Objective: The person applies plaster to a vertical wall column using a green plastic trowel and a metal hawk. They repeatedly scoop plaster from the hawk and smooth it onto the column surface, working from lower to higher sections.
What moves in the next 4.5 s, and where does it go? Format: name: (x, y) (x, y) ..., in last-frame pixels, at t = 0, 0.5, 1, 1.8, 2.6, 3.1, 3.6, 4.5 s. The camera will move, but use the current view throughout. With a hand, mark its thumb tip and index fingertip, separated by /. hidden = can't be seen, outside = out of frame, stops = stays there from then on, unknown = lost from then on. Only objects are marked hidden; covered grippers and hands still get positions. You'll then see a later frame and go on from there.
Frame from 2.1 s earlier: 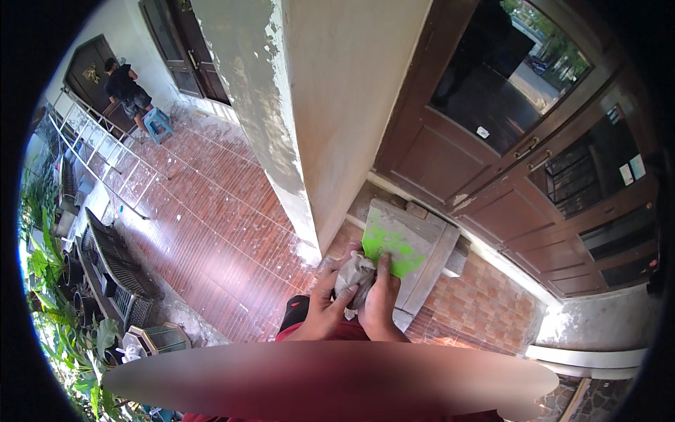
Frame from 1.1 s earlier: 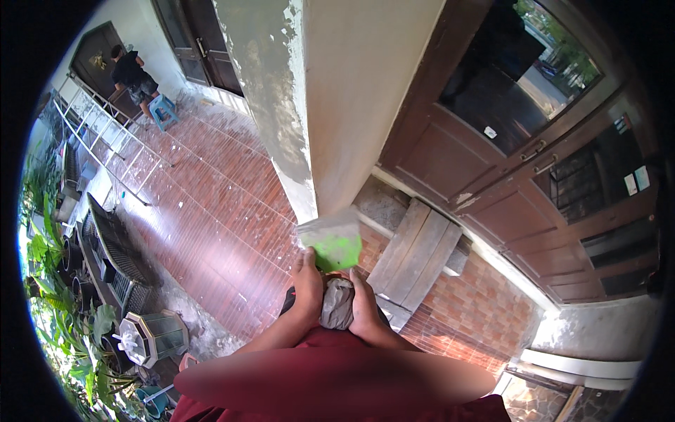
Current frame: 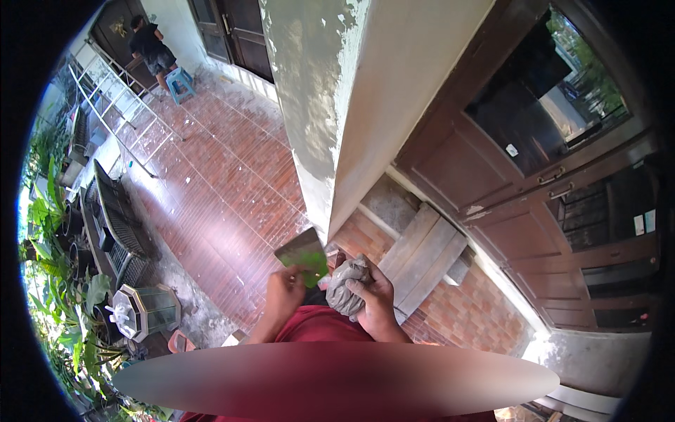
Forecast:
green plastic trowel: (303, 257) (306, 207) (290, 185) (271, 180) (241, 192) (254, 220) (283, 246) (331, 258)
plastic bag of gray plaster: (347, 286) (327, 247) (323, 247) (274, 244) (308, 260) (321, 296) (355, 304) (405, 294)
left hand: (297, 274)/(307, 270) (322, 249)/(321, 232) (328, 246)/(311, 223) (277, 249)/(270, 214) (249, 241)/(244, 217) (251, 243)/(251, 224) (273, 260)/(266, 228) (311, 268)/(321, 258)
right hand: (349, 283)/(353, 257) (337, 254)/(353, 222) (354, 264)/(377, 214) (333, 267)/(360, 232) (309, 253)/(309, 235) (317, 287)/(321, 273) (347, 301)/(352, 286) (384, 324)/(389, 262)

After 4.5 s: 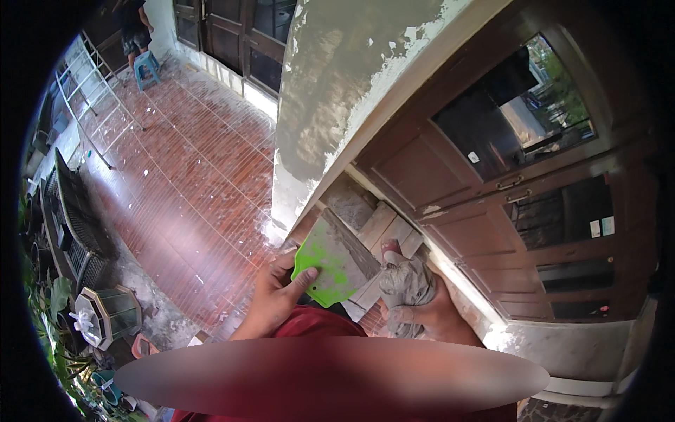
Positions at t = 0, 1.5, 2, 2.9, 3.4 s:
green plastic trowel: (333, 260) (282, 312) (331, 327) (322, 333) (277, 309)
plastic bag of gray plaster: (405, 289) (370, 252) (340, 237) (352, 242) (354, 276)
left hand: (315, 270)/(322, 260) (324, 252)/(339, 242) (348, 259)/(346, 240) (345, 273)/(343, 245) (258, 282)/(267, 291)
right hand: (391, 317)/(387, 262) (371, 243)/(388, 211) (378, 230)/(385, 207) (342, 244)/(337, 229) (344, 280)/(341, 255)

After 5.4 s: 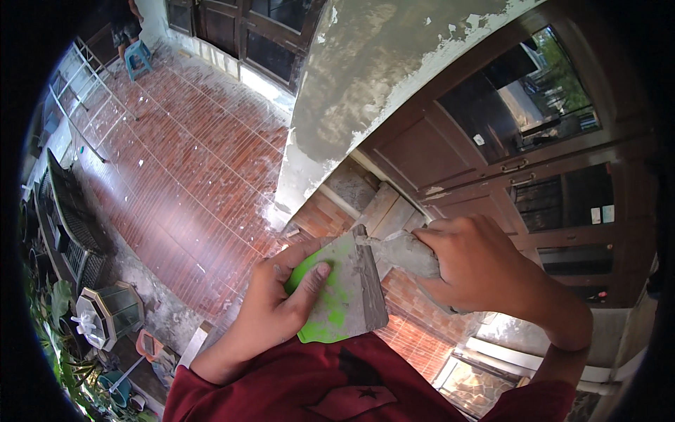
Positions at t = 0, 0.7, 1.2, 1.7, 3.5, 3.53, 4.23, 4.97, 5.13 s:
green plastic trowel: (340, 290) (323, 276) (316, 263) (312, 246) hidden hidden hidden hidden hidden
plastic bag of gray plaster: (411, 258) (403, 266) (400, 281) (410, 291) hidden hidden hidden hidden hidden
left hand: (325, 267)/(332, 248) (301, 250)/(310, 235) (297, 234)/(305, 218) (281, 218)/(290, 201) unknown
right hand: (416, 276)/(421, 247) (412, 282)/(420, 264) (413, 299)/(420, 279) (427, 306)/(428, 284) (375, 255)/(369, 245) (377, 255)/(370, 246) (382, 257)/(377, 250) (398, 262)/(393, 258) (401, 259)/(395, 262)

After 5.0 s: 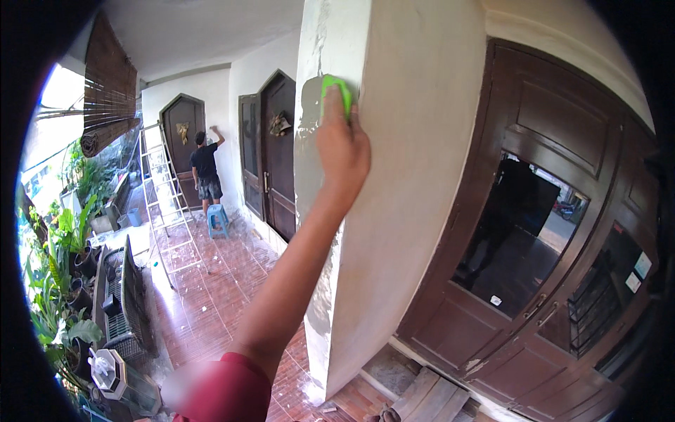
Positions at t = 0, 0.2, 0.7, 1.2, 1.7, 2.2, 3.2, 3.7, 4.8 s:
green plastic trowel: (336, 98) (358, 104) (342, 94) (309, 101) (328, 129) (343, 117) (326, 146) (345, 135) (336, 121)
plastic bag of gray plaster: hidden hidden hidden hidden hidden (394, 420) (391, 420) (393, 421) (371, 421)
left hand: (347, 108)/(334, 85) (366, 127)/(355, 96) (354, 111)/(339, 84) (319, 114)/(306, 93) (333, 145)/(322, 111) (365, 124)/(350, 93) (332, 168)/(319, 131) (360, 155)/(345, 120) (360, 138)/(348, 99)
right hand: (381, 413)/(379, 411) (388, 413)/(382, 415) (396, 413)/(388, 413) (393, 412)/(389, 412) (386, 413)/(384, 414) (399, 412)/(395, 414) (390, 416)/(393, 409) (399, 416)/(395, 413) (372, 415)/(373, 407)

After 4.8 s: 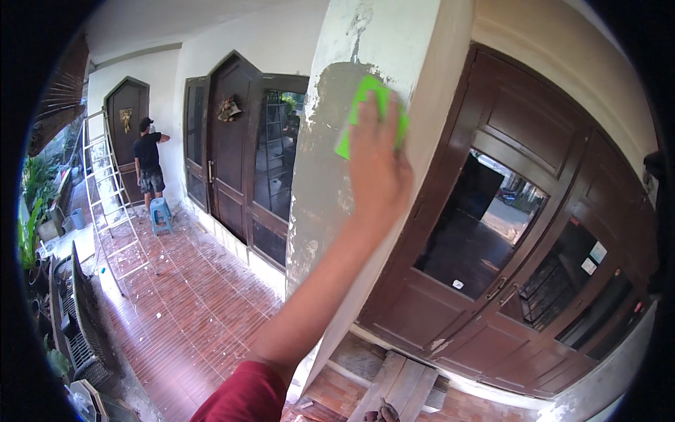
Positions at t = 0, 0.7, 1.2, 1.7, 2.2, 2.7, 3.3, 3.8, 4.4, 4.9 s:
green plastic trowel: (371, 118) (394, 135) (349, 121) (360, 132) (380, 110) (309, 163) (348, 93) (395, 161) (357, 111) (377, 157)
plastic bag of gray plaster: (380, 415) (365, 421) outside outside outside (366, 419) stops
left hand: (395, 142)/(395, 97) (409, 172)/(423, 119) (375, 150)/(368, 100) (375, 181)/(381, 122) (410, 131)/(398, 82) (272, 156)/(283, 129) (380, 93)/(362, 58) (401, 201)/(423, 140) (390, 120)/(376, 78) (393, 210)/(406, 148)
right hand: (380, 409)/(376, 401) (367, 409)/(362, 406) stops

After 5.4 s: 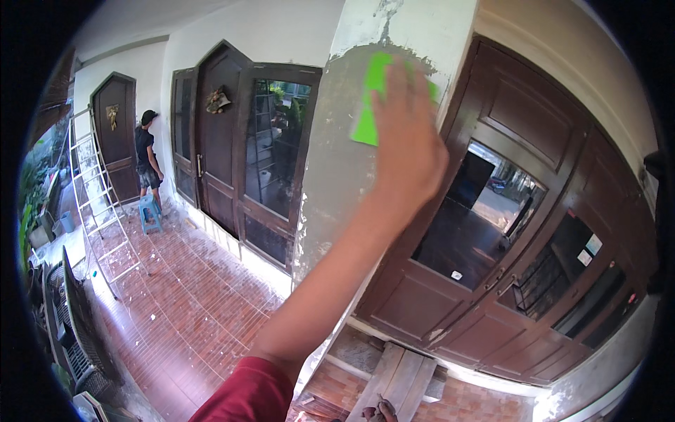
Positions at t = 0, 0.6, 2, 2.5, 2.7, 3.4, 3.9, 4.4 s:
green plastic trowel: (392, 100) (338, 114) (444, 128) (372, 117) (457, 134) (403, 110) (391, 123) (467, 151)
left hand: (434, 122)/(421, 69) (368, 111)/(347, 74) (464, 171)/(486, 110) (408, 130)/(393, 76) (492, 162)/(495, 115) (433, 134)/(432, 78) (405, 155)/(411, 91) (484, 202)/(510, 145)
right hand: (378, 403)/(373, 397) (384, 405)/(377, 400) (383, 408)/(372, 412) (387, 412)/(376, 413) (390, 410)/(381, 409) (391, 412)/(381, 410) (393, 417)/(382, 415) (388, 413)/(373, 411)

